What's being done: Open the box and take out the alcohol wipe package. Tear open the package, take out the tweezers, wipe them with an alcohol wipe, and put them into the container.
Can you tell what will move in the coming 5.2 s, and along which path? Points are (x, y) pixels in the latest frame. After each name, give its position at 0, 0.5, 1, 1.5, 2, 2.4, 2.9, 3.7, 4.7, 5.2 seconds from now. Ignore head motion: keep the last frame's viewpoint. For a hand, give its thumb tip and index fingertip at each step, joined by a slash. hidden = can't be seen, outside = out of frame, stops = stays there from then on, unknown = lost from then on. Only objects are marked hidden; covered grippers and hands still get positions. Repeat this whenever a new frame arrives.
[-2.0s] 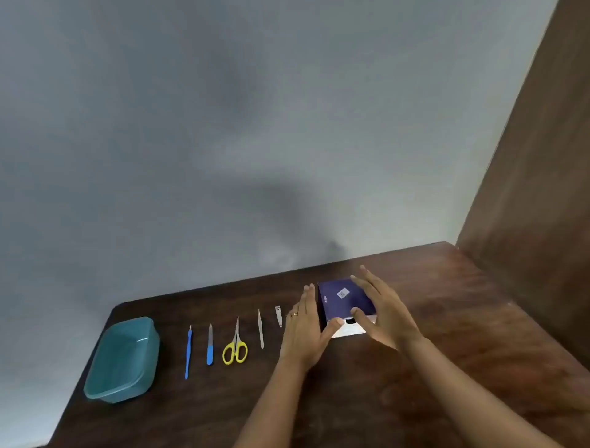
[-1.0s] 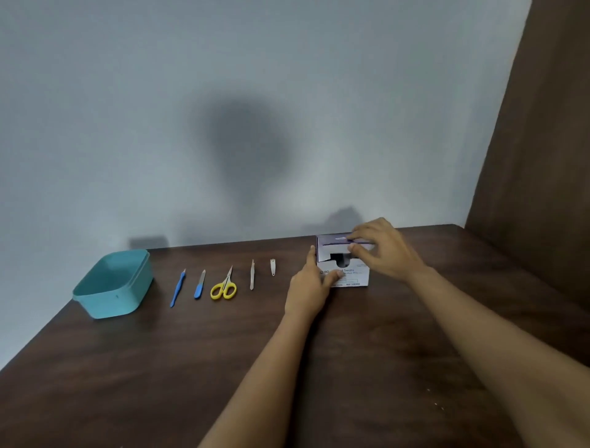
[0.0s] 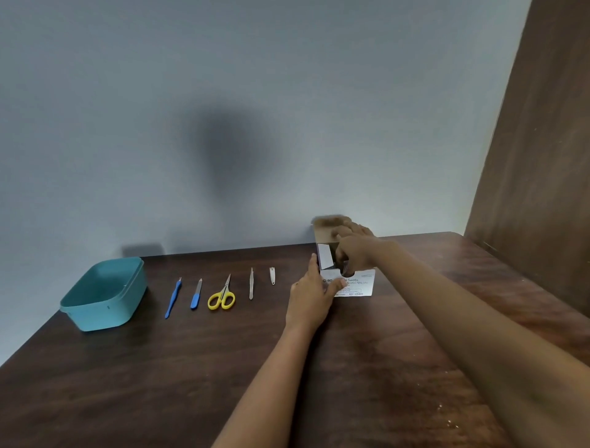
small white printed wipe packet: hidden (340, 261) (351, 231) (309, 295) (315, 294) (300, 295) (303, 300) (302, 300) (303, 302) (310, 302)
white alcohol wipe: hidden hidden hidden hidden hidden hidden hidden hidden (312, 297) (347, 282)
left hand: (344, 276)/(311, 251) (345, 275)/(311, 251) (333, 261)/(302, 252) (299, 289)/(318, 295) (320, 310)/(324, 305) (303, 297)/(295, 318) (309, 301)/(309, 303) (307, 300)/(310, 297) (295, 293)/(299, 294) (305, 291)/(295, 294)
right hand: (343, 276)/(340, 272) (344, 265)/(345, 265) (361, 234)/(359, 245) (315, 298)/(306, 310) (313, 300)/(306, 316) (320, 299)/(321, 278) (314, 302)/(308, 292) (311, 298)/(310, 299) (320, 297)/(316, 302) (358, 283)/(353, 287)

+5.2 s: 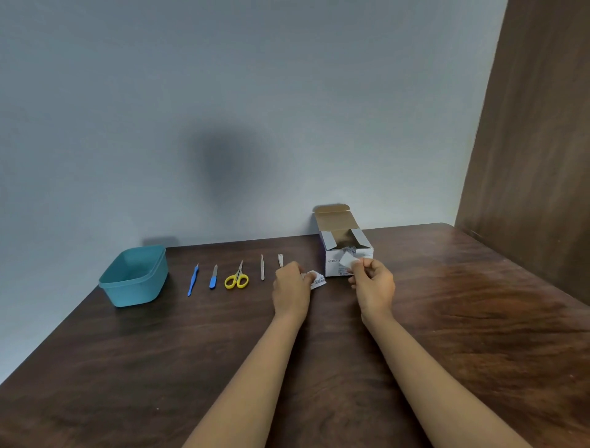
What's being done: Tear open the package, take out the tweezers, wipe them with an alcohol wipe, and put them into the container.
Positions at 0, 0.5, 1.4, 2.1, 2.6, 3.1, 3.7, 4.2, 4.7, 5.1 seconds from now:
white alcohol wipe: (348, 260) (336, 264) (334, 270) (313, 284) (314, 286) (314, 281) (323, 277) (324, 270) (326, 271) (331, 271)
silver nail clipper: (281, 260) (288, 260) (300, 258) (298, 280) (297, 281) (303, 283) (307, 288) (308, 290) (309, 291) (315, 289)
left hand: (311, 270)/(302, 274) (279, 254)/(271, 257) (302, 265)/(301, 264) (308, 288)/(301, 280) (306, 287)/(304, 284) (312, 292)/(308, 288) (315, 295)/(309, 292) (316, 296)/(311, 296) (318, 294)/(317, 294) (314, 289)/(329, 307)
right hand: (358, 262)/(353, 265) (347, 263)/(342, 268) (339, 265)/(338, 273) (320, 282)/(318, 283) (318, 287)/(312, 284) (312, 292)/(308, 286) (323, 273)/(319, 279) (322, 273)/(325, 271) (323, 272)/(325, 274) (329, 268)/(329, 277)

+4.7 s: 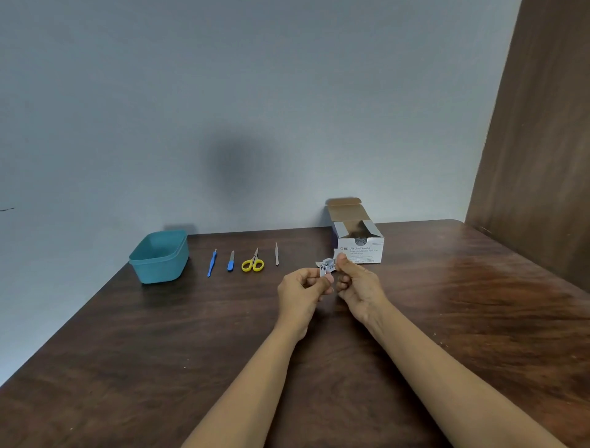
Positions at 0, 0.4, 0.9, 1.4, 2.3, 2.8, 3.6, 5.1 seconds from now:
white alcohol wipe: (338, 255) (343, 255) (342, 256) (340, 254) (331, 260) (329, 263) stops
left hand: (330, 275)/(330, 275) (327, 271)/(341, 287) (321, 270)/(335, 281) (328, 272)/(339, 288) (326, 275)/(338, 291) stops
right hand: (335, 256)/(337, 258) (341, 253)/(340, 261) (341, 253)/(340, 255) (338, 251)/(337, 258) (328, 261)/(329, 264) (326, 264)/(331, 264) (328, 263)/(327, 267) (329, 266)/(334, 269)

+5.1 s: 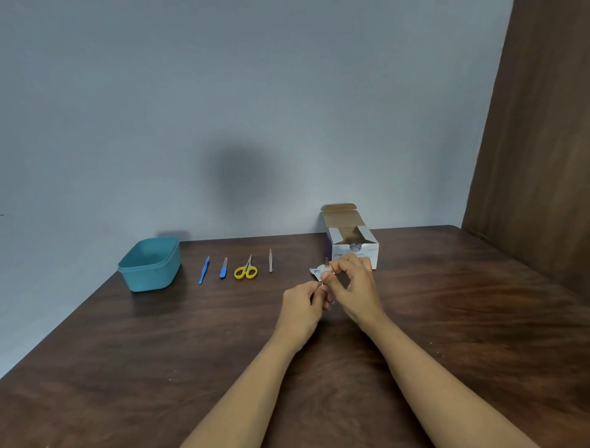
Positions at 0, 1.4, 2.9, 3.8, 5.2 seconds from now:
white alcohol wipe: (324, 272) (325, 272) (330, 266) (337, 261) (325, 272)
right hand: (322, 273)/(327, 276) (322, 273)/(325, 274) (327, 265)/(335, 267) (337, 257)/(337, 266) (322, 269)/(333, 277)

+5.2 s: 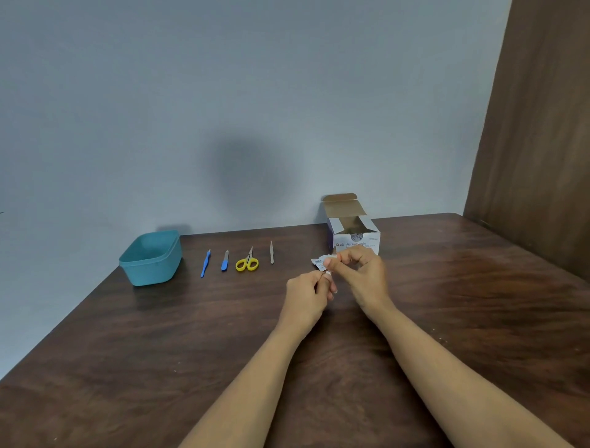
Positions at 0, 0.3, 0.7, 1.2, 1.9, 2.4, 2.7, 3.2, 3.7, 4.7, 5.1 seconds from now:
white alcohol wipe: (327, 261) (332, 258) (333, 259) (335, 253) (349, 238) (331, 253) (332, 254) (329, 259) (327, 258) stops
silver nail clipper: (326, 272) (330, 270) (332, 273) (336, 274) (336, 272) (326, 262) (326, 262) (322, 262) stops
right hand: (324, 259)/(335, 266) (330, 258)/(333, 263) (330, 259)/(338, 261) (335, 250)/(334, 255) (343, 238)/(347, 241) (331, 251)/(326, 254) (335, 252)/(327, 256) (327, 263)/(328, 258) (325, 263)/(323, 258) (325, 263)/(325, 262) (324, 262)/(322, 265)

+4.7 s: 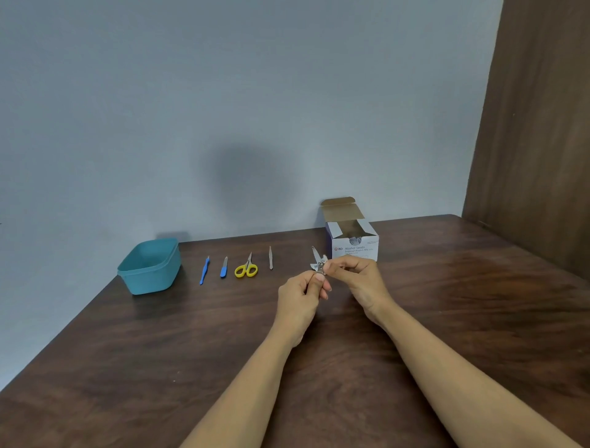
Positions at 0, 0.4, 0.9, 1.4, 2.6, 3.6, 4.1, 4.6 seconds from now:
right hand: (324, 268)/(323, 267) (323, 267)/(321, 270) (326, 260)/(321, 271) (325, 257)/(322, 280) (325, 263)/(322, 273) (314, 269)/(316, 279) (317, 272)/(315, 274) (320, 260)/(316, 273)

